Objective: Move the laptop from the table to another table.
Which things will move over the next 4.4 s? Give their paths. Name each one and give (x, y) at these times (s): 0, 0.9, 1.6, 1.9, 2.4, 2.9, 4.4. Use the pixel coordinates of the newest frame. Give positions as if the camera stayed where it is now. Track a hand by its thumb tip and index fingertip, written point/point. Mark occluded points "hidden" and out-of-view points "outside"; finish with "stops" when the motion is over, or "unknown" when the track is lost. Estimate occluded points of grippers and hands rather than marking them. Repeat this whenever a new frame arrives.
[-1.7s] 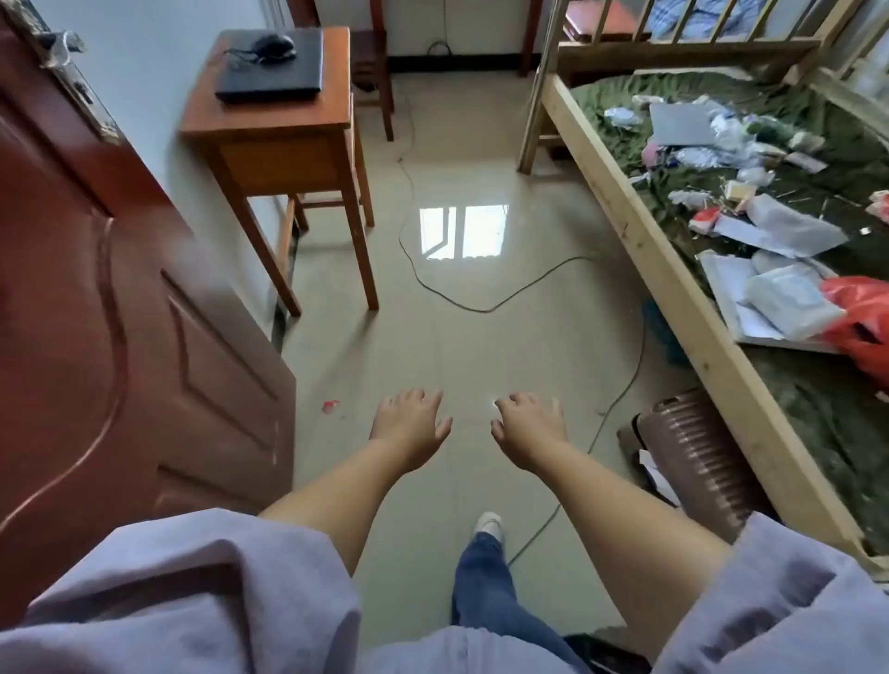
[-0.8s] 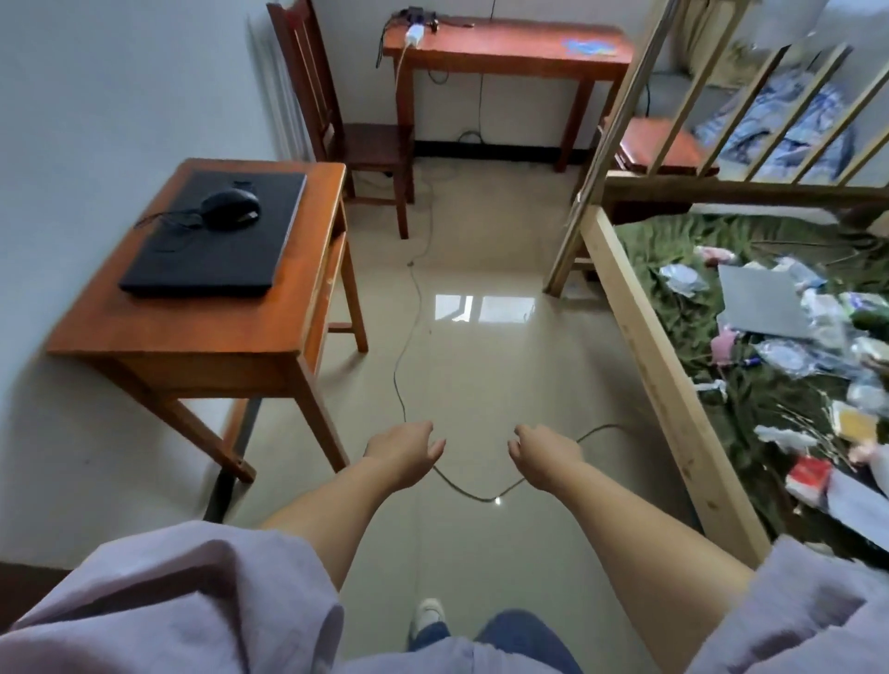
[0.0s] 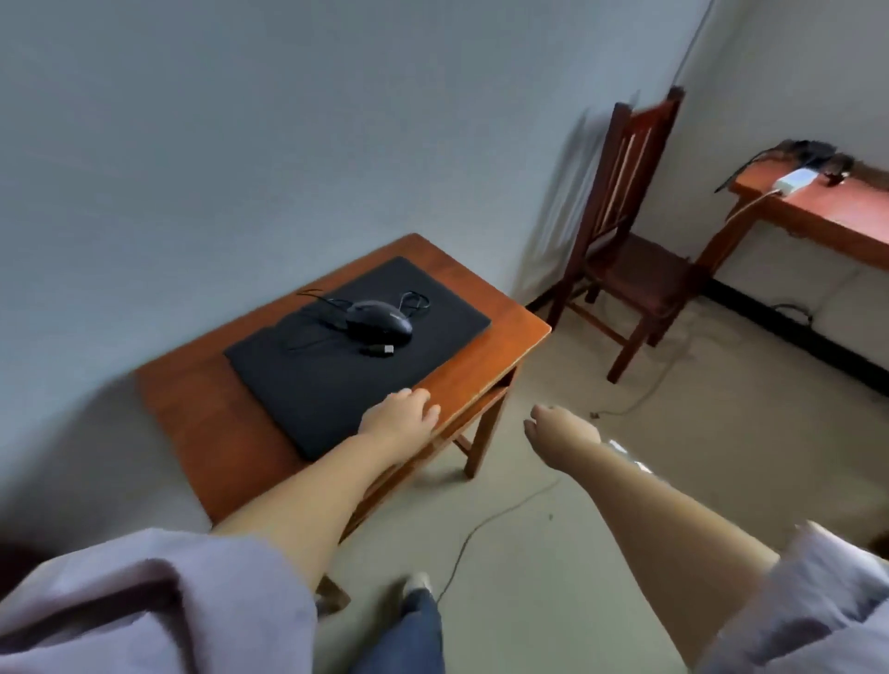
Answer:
black Dell laptop: (354, 354) (375, 346) (437, 308) (561, 325) (775, 426) (855, 389) outside
black wired mouse: (378, 321) (378, 321) (449, 292) (582, 315) (812, 422) outside outside
left hand: (436, 401)/(428, 397) (262, 373)/(237, 395) (330, 273)/(326, 316) (482, 258)/(463, 291) (699, 329)/(662, 350) (794, 304)/(753, 320) outside
right hand: (536, 420)/(536, 422) (431, 283)/(444, 289) (524, 268)/(524, 291) (678, 319)/(664, 351) outside outside outside

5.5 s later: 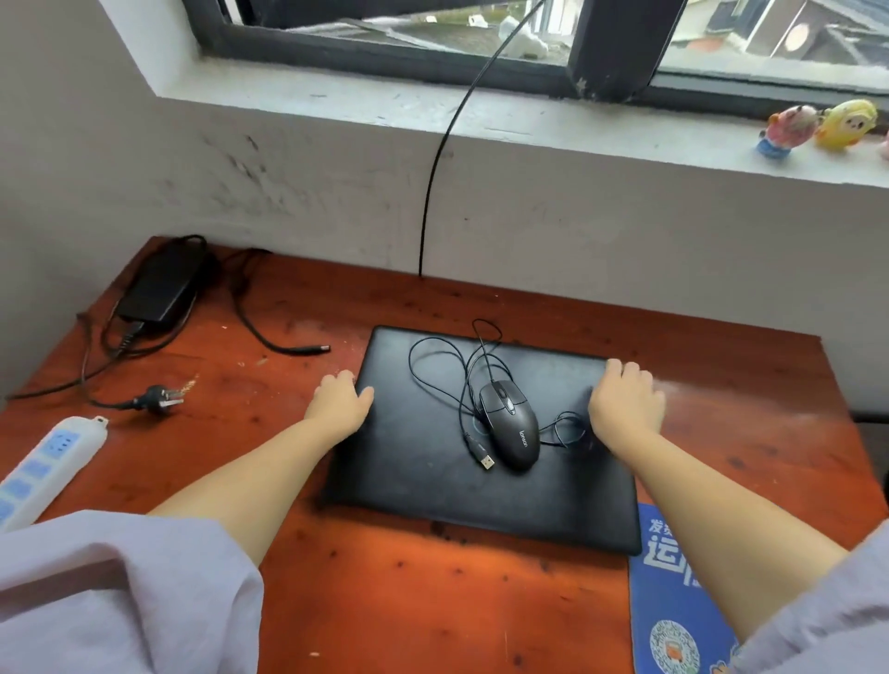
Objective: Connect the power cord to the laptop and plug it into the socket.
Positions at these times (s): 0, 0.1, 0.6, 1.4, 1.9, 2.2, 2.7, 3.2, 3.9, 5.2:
black Dell laptop: (486, 438) (488, 436) (524, 460) (528, 471) (536, 461) (532, 456) (533, 462) (534, 469) (522, 443) (522, 443)
black power cord with adapter: (167, 283) (167, 283) (169, 284) (159, 273) (156, 270) (152, 270) (152, 268) (160, 273) (127, 283) (56, 302)
left hand: (367, 387)/(349, 383) (359, 391)/(347, 384) (308, 366)/(315, 344) (353, 333)/(357, 331) (365, 314)/(370, 314) (359, 307)/(364, 307) (367, 313)/(370, 311) (368, 340)/(363, 337) (249, 381)/(255, 369) (74, 469)/(43, 447)
right hand: (613, 389)/(615, 377) (564, 357)/(567, 356) (380, 327)/(391, 327) (387, 297)/(400, 324) (400, 281)/(408, 306) (399, 281)/(404, 300) (393, 283)/(400, 307) (384, 311)/(394, 333) (301, 337)/(299, 334) (35, 419)/(38, 422)

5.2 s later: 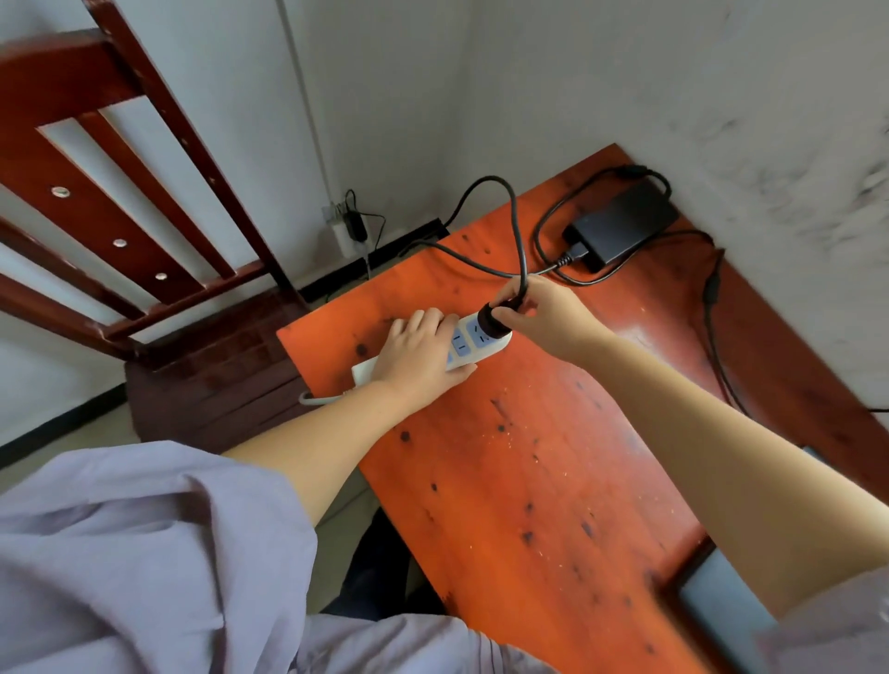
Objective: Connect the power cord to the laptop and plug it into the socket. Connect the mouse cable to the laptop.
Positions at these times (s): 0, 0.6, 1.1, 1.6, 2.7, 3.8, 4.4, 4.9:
right hand: (499, 308)/(495, 308) (491, 317)/(485, 311) (485, 315)/(485, 312) (486, 317)/(485, 312) (477, 306)/(488, 302) (477, 316)/(488, 308) (475, 326)/(488, 322) (558, 331)/(579, 303)

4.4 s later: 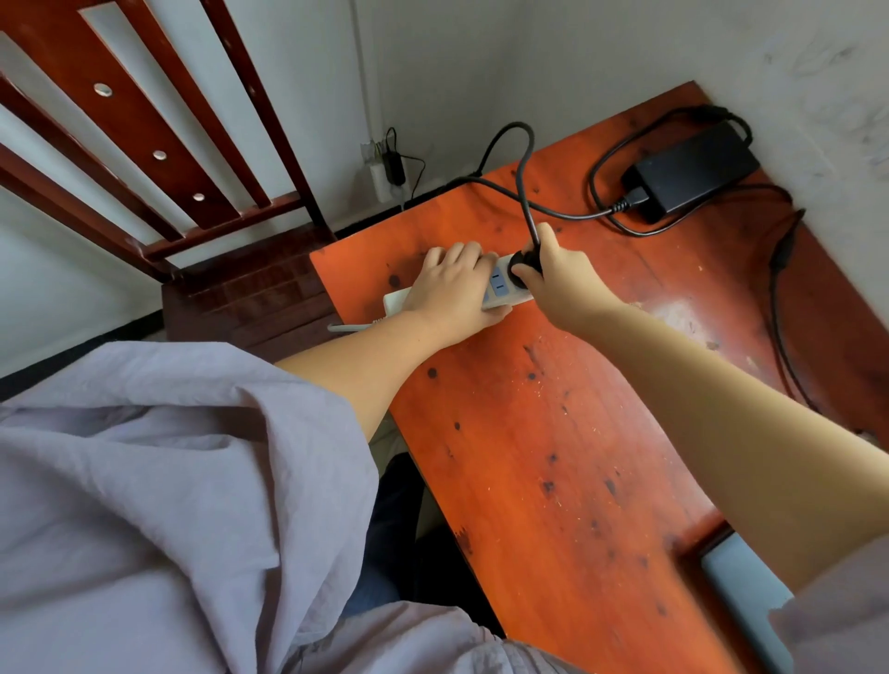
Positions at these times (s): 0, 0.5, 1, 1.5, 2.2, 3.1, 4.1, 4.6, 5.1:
black Dell laptop: (750, 591) (750, 591) (750, 591) (750, 591) (750, 591) (750, 591) (794, 584) (801, 598) (796, 611)
left hand: (508, 300)/(492, 253) (512, 313)/(502, 264) (799, 552)/(793, 509) (867, 641)/(885, 631) outside outside outside outside outside
right hand: (517, 264)/(532, 261) (608, 275)/(635, 247) outside outside outside outside outside outside outside

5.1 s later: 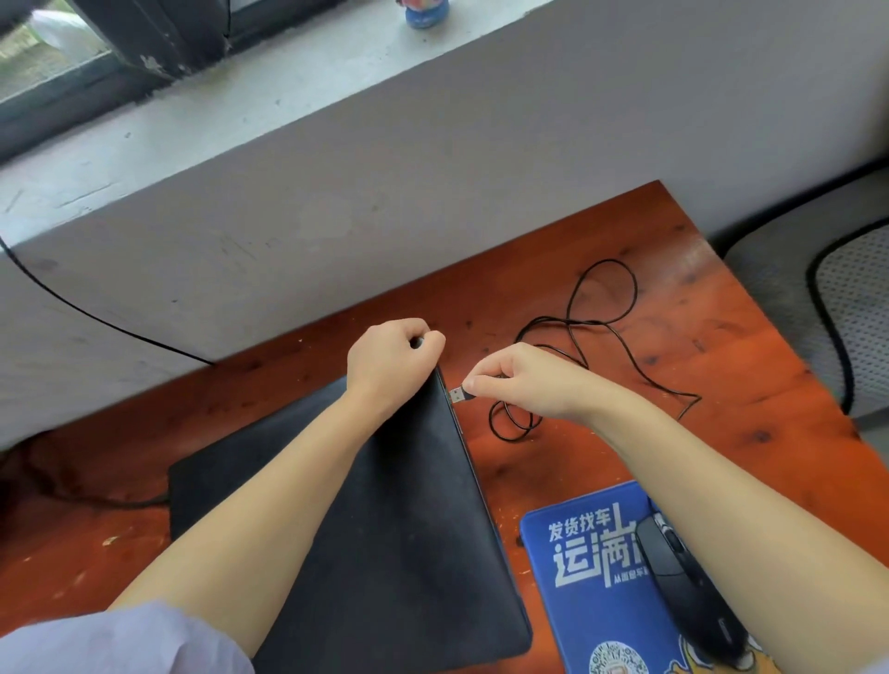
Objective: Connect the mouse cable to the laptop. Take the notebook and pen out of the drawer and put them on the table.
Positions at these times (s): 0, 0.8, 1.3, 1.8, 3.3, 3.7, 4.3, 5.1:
black Dell laptop: (347, 535) (348, 537) (350, 534) (347, 517) hidden hidden hidden hidden
left hand: (426, 334)/(417, 355) (431, 337)/(425, 360) (436, 341)/(425, 362) (447, 349)/(444, 362) outside outside outside outside
right hand: (459, 378)/(457, 399) (453, 375)/(483, 410) (456, 383)/(493, 404) (480, 384)/(471, 371) outside outside outside outside

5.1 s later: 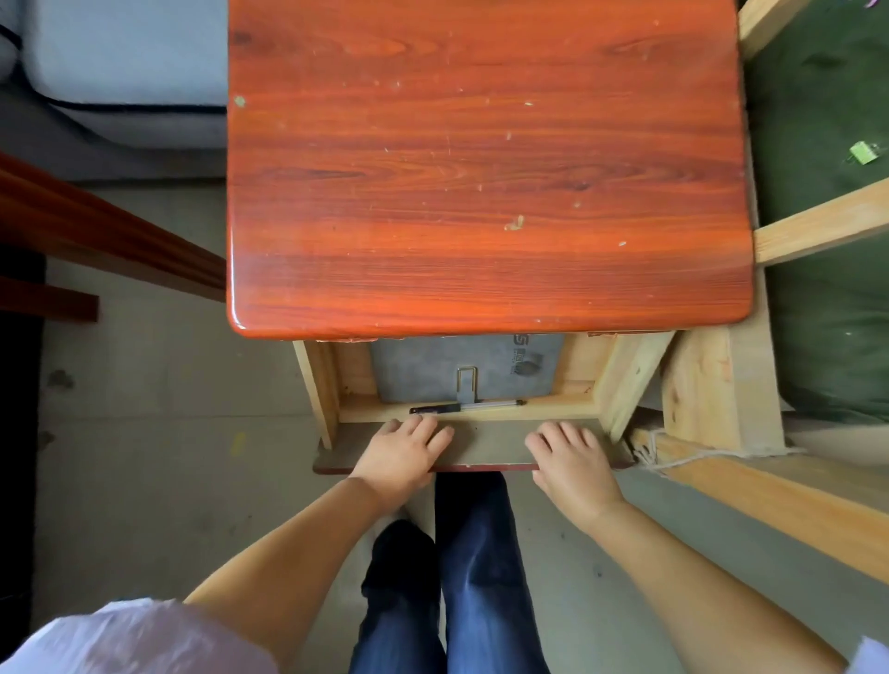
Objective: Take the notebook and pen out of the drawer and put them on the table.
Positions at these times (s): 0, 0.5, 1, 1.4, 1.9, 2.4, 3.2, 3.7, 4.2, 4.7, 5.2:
wooden drawer with red front: (472, 400) (477, 400) (477, 400) (477, 400) (481, 389) (483, 404) (493, 336) hidden hidden hidden hidden
grey ring-bound notebook: (465, 366) (466, 365) (471, 374) (483, 401) (405, 581) (448, 537) (499, 382) (325, 539) hidden hidden hidden
black pen: (465, 407) (449, 415) (502, 460) (582, 508) (580, 543) (622, 580) (683, 301) hidden hidden hidden hidden
left hand: (409, 511)/(429, 455) (395, 385)/(372, 369) (421, 374)/(399, 371) (428, 394)/(425, 377) (367, 568)/(367, 577) (428, 535)/(455, 520) (463, 385)/(491, 357) (282, 529)/(273, 517) unknown
right hand: (554, 501)/(547, 466) (490, 421)/(468, 388) (531, 449)/(516, 445) (544, 492)/(546, 469) (551, 502)/(553, 462) (569, 529)/(564, 484) (562, 361)/(562, 316) (391, 228)/(375, 199) unknown

